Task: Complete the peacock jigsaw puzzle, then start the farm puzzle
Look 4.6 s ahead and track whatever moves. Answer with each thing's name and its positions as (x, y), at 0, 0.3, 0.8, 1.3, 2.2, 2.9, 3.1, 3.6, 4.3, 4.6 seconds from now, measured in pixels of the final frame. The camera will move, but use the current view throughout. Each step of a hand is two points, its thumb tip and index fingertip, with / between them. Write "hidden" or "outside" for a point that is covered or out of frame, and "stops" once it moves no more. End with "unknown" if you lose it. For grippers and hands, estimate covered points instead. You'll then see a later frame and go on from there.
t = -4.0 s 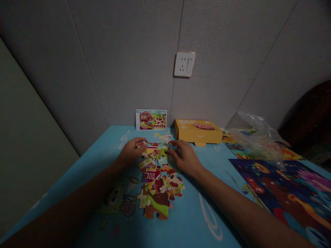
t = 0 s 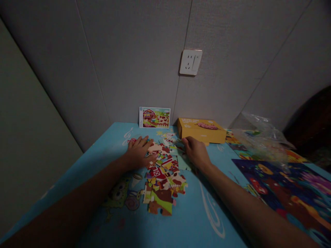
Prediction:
left hand: (157, 156)/(153, 141) (159, 159)/(160, 145) (154, 152)/(152, 139) (154, 153)/(151, 140) (148, 147)/(146, 139) (149, 149)/(150, 141) (150, 150)/(154, 142) (141, 146)/(143, 137) (150, 146)/(144, 137) (142, 142)/(132, 136)
right hand: (183, 139)/(182, 144) (189, 143)/(189, 137) (162, 167)/(160, 152) (164, 164)/(163, 148) (166, 163)/(163, 148) unknown

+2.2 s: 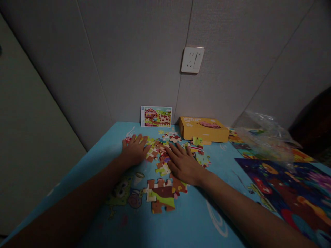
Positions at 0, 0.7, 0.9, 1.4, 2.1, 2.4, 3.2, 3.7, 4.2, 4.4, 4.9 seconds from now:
left hand: (149, 146)/(148, 138) (151, 148)/(151, 140) (152, 149)/(156, 141) (143, 145)/(145, 136) (152, 145)/(146, 136) (144, 141)/(134, 135) (150, 141)/(147, 134) (176, 187)/(184, 174) (180, 211)/(195, 212) (170, 193)/(190, 200) (169, 184)/(187, 194)

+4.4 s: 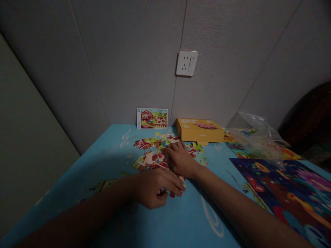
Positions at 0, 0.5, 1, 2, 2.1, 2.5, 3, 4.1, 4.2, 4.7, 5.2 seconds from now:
bunch of farm puzzle pieces: (160, 153) (159, 152) (159, 151) (165, 146) (165, 146) (163, 143) stops
left hand: (166, 196)/(186, 202) (165, 187)/(183, 196) (165, 191)/(183, 193) (144, 139)/(146, 143) (145, 142)/(146, 143) (150, 150)/(153, 145) (154, 150)/(160, 150) (152, 156)/(145, 149) (151, 154)/(146, 148) (160, 168)/(164, 152) (159, 165)/(164, 152)
right hand: (166, 159)/(162, 152) (165, 159)/(166, 152) (168, 153)/(170, 147) (150, 202)/(141, 174) (152, 189)/(144, 173) (169, 165)/(161, 165) (167, 168)/(158, 168) (171, 169)/(165, 174) (171, 166)/(165, 171) (173, 154)/(177, 145) (174, 154)/(171, 150)

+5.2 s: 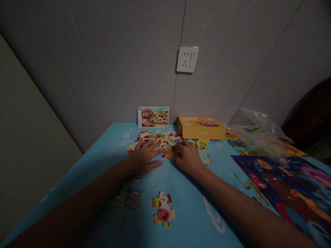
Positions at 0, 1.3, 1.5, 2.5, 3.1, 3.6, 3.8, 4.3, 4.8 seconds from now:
orange and green puzzle piece: (168, 154) (168, 154) (168, 154) (168, 157) (169, 160) (164, 159) (153, 145) hidden hidden
left hand: (160, 163)/(166, 150) (158, 156)/(160, 148) (158, 156)/(159, 144) (153, 151)/(150, 145) (162, 166)/(167, 150) (160, 164)/(166, 146) (152, 150)/(153, 138) (161, 163)/(170, 148) (151, 142)/(154, 140)
right hand: (175, 152)/(173, 148) (173, 148)/(174, 143) (171, 150)/(173, 141) (166, 165)/(169, 151) (169, 168)/(167, 156) (182, 158)/(175, 144) (182, 157)/(174, 146) (170, 156)/(167, 147) (186, 144)/(181, 138)

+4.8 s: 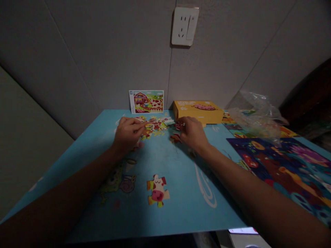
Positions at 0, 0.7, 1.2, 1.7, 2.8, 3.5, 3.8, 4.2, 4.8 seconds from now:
left hand: (144, 128)/(147, 126) (155, 144)/(159, 133) (143, 128)/(144, 122) (146, 133)/(150, 127) (149, 136)/(150, 126) (149, 137)/(151, 131) (150, 135)/(152, 130) (152, 137)/(151, 127) (152, 137)/(153, 127)
right hand: (181, 129)/(176, 123) (170, 146)/(171, 138) (177, 132)/(173, 127) (174, 135)/(172, 130) (172, 137)/(169, 133) (171, 136)/(169, 133) (171, 136)/(169, 132) (169, 136)/(168, 134) (169, 138)/(168, 135)

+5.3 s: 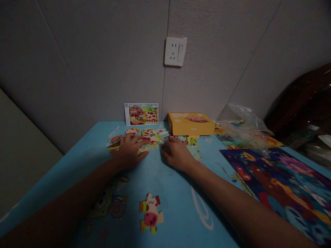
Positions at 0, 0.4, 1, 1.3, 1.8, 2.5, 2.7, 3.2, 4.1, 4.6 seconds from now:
cow face puzzle piece: (151, 214) (151, 214) (151, 214) (151, 214) (151, 214) (151, 214) (152, 214) (146, 181) (151, 181) (151, 181)
spotted cow body puzzle piece: (147, 141) (153, 143) (154, 144) (152, 152) (154, 156) (161, 159) (161, 161) (161, 161) (166, 173) (164, 176)
left hand: (146, 151)/(149, 143) (149, 158)/(154, 153) (149, 155)/(152, 145) (149, 157)/(152, 145) (147, 157)/(151, 145) (152, 210)/(155, 179) (151, 223)/(155, 186) (151, 189)/(148, 164) (149, 189)/(153, 172) (151, 191)/(153, 174)
right hand: (163, 151)/(162, 149) (162, 154)/(155, 142) (160, 154)/(155, 143) (159, 153)/(153, 146) (161, 164)/(153, 148) (166, 165)/(166, 158) (168, 164)/(165, 159) (165, 166)/(166, 159) (162, 175)/(159, 171) (161, 176)/(158, 172)

